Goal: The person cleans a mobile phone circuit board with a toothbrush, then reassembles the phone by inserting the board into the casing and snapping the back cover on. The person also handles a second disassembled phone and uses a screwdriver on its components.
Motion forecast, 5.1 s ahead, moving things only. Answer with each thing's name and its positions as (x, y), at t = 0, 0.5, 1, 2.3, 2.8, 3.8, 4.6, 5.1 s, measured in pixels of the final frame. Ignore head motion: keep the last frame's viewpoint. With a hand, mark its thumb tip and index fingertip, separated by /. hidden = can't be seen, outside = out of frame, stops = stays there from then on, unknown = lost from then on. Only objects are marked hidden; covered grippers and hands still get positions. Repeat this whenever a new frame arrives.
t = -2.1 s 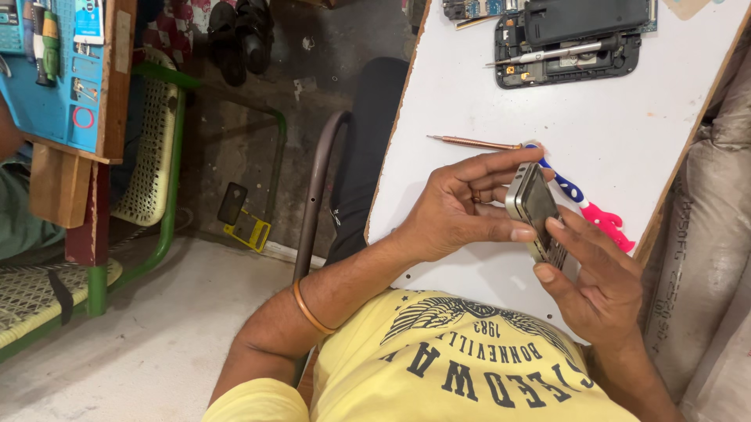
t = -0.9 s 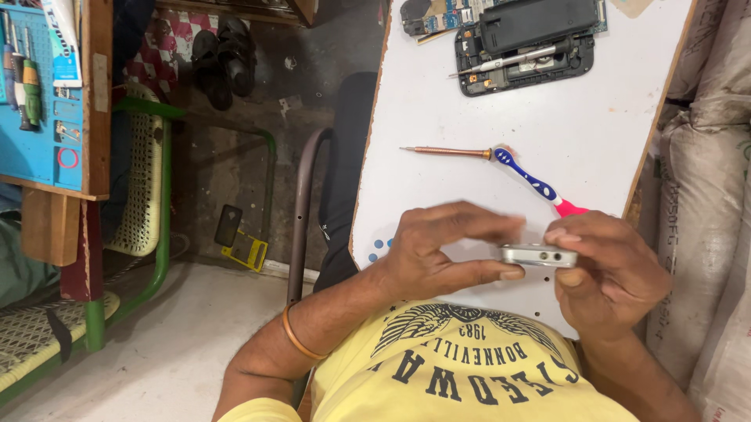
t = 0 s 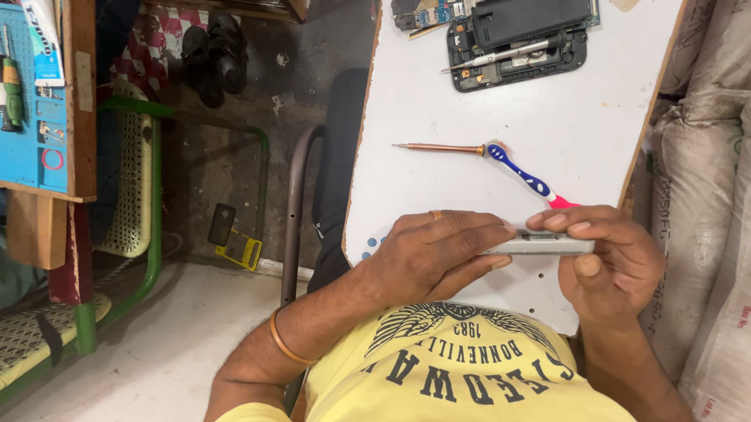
silver feature phone: (537, 244) (526, 248) (538, 249) (524, 239) (534, 222) (514, 238) (499, 226) (499, 236)
left hand: (506, 268)/(510, 232) (501, 272)/(503, 238) (491, 285)/(504, 253) (512, 262)/(513, 228) (501, 245)/(512, 220) (489, 258)/(488, 225) (459, 215)/(467, 168) (470, 255)/(468, 224)
right hand: (584, 263)/(572, 231) (556, 264)/(557, 245) (522, 280)/(538, 241) (549, 255)/(541, 233) (566, 243)/(569, 199) (560, 252)/(549, 231) (490, 273)/(508, 250) (515, 255)/(524, 229)

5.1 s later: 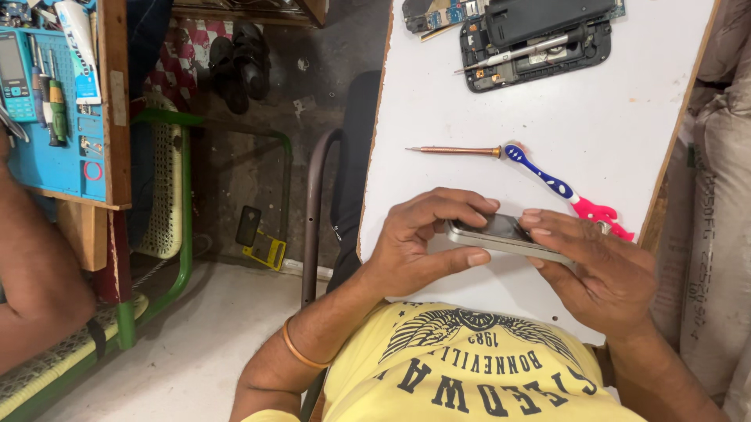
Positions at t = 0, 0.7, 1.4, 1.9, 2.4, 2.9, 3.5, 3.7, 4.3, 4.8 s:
silver feature phone: (512, 238) (508, 246) (523, 263) (514, 257) (546, 284) (514, 271) (505, 269) (494, 278) (492, 255) (504, 234)
left hand: (481, 258)/(479, 226) (471, 251)/(473, 231) (511, 276)/(507, 255) (501, 284)/(506, 271) (493, 287)/(517, 267) (499, 307)/(511, 277) (486, 303)/(494, 280) (468, 294)/(474, 269) (458, 254)/(462, 233) (455, 218)/(468, 198)
right hand: (530, 257)/(538, 230) (535, 276)/(553, 245) (524, 276)/(529, 251) (534, 298)/(547, 245) (523, 293)/(536, 261) (511, 306)/(518, 274) (503, 308)/(510, 277) (510, 293)/(507, 256) (514, 275)/(507, 245) (561, 231)/(548, 214)

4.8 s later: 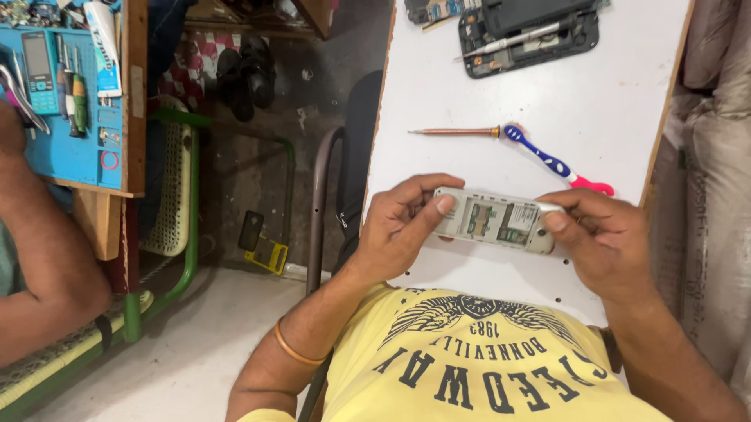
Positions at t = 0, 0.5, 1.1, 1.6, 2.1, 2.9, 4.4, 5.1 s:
silver feature phone: (496, 220) (437, 128) (525, 200) (526, 222) (489, 236) (507, 202) (466, 180) (459, 182)
left hand: (448, 203)/(461, 185) (389, 166)/(396, 159) (496, 249)/(498, 192) (504, 248)/(502, 248) (485, 226)/(489, 224) (482, 216)/(491, 206) (443, 186)/(474, 183) (441, 189)/(461, 174)
right hand: (552, 217)/(540, 203) (614, 196)/(587, 194) (539, 219)/(532, 210) (540, 236)/(537, 238) (508, 265)/(522, 257) (530, 225)/(534, 241) (540, 256)/(538, 229) (567, 223)/(570, 189)

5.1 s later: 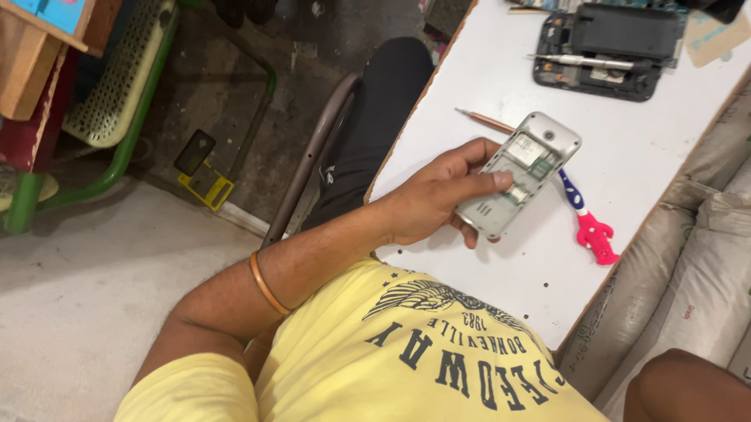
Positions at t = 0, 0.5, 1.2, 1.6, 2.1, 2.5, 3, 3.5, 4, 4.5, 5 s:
silver feature phone: (520, 176) (525, 176) (536, 189) (528, 200) (527, 194) (523, 193) (522, 196) (527, 191) (513, 163) (508, 170) (503, 202)
blue and pink toothbrush: (580, 209) (580, 209) (580, 209) (580, 209) (580, 209) (580, 209) (580, 209) (580, 209) (580, 209) (580, 209) (612, 196)
left hand: (507, 176)/(517, 169) (516, 229)/(525, 167) (522, 242)/(536, 180) (517, 239)/(530, 188) (526, 227)/(534, 175) (530, 220)/(537, 176) (528, 220)/(535, 178) (529, 220)/(536, 179) (514, 184)/(521, 143) (517, 190)/(519, 157) (519, 223)/(519, 177)
right hand: (622, 252)/(633, 220) (632, 236)/(646, 202) (661, 97)/(691, 52) (616, 42)/outside (637, 16)/outside unknown

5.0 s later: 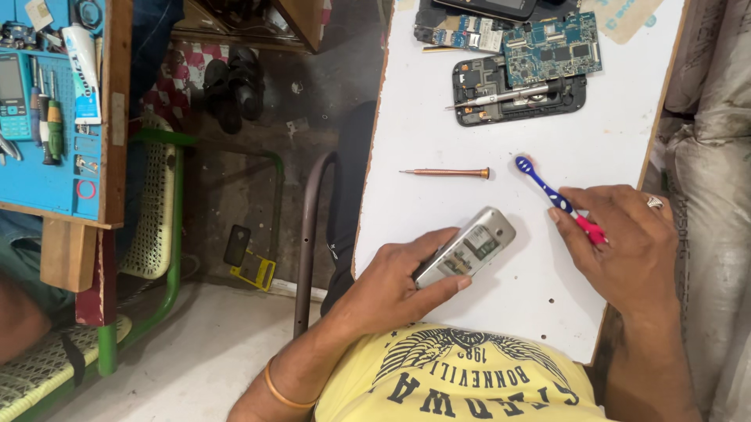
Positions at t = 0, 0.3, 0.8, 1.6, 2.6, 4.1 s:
silver feature phone: (466, 250) (467, 244) (469, 236) (461, 235) stops
blue and pink toothbrush: (570, 211) (553, 208) (543, 209) (543, 209) (543, 209) (592, 84)
black smartphone frame: (519, 90) (519, 90) (519, 90) (526, 117) (503, 141) (506, 140)
silver screwdriver with black cap: (505, 96) (505, 96) (505, 96) (648, 119) (628, 178) (670, 195)
wide blue circuit board: (552, 49) (552, 49) (552, 49) (554, 71) (566, 67) (566, 67)
left hand: (463, 283)/(462, 233) (465, 264)/(461, 218) (464, 242)/(447, 201) (529, 104)/(531, 70) (478, 172)/(508, 157) (560, 82)/(568, 60)
right hand: (554, 213)/(566, 197) (538, 212)/(545, 192) (550, 113)/(549, 83) (687, 151)/(677, 153) (648, 187)/(661, 170) (712, 195)/(697, 188)

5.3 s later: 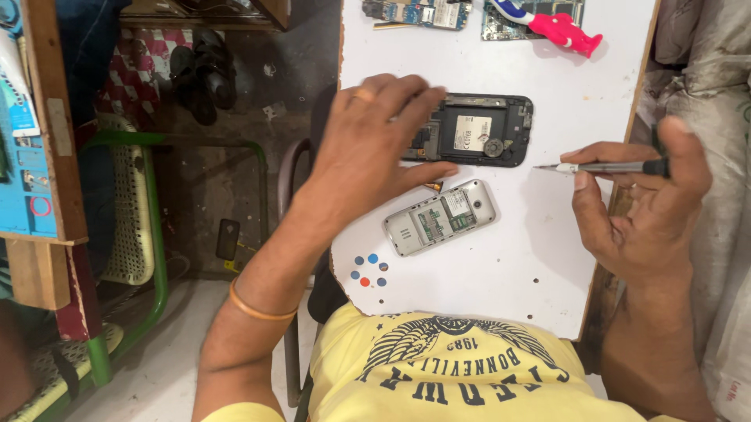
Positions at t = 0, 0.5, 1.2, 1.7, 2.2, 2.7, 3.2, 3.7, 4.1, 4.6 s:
black smartphone frame: (465, 129) (471, 126) (475, 123) stops
silver screwdriver with black cap: (607, 168) (600, 150) (611, 141) (604, 140) (612, 134) (606, 139) (602, 141) (597, 136) (597, 136) (592, 140)
left hand: (446, 172)/(438, 93) (428, 177)/(417, 93) (429, 173)/(414, 107) (428, 171)/(415, 113) stops
right hand: (581, 175)/(668, 133) (577, 163)/(671, 123) (585, 153)/(693, 111) (578, 140)/(684, 90) (584, 136)/(690, 83) (582, 138)/(678, 91) (579, 141)/(670, 94) (576, 136)/(654, 90) (576, 136)/(651, 87) (559, 146)/(613, 112)

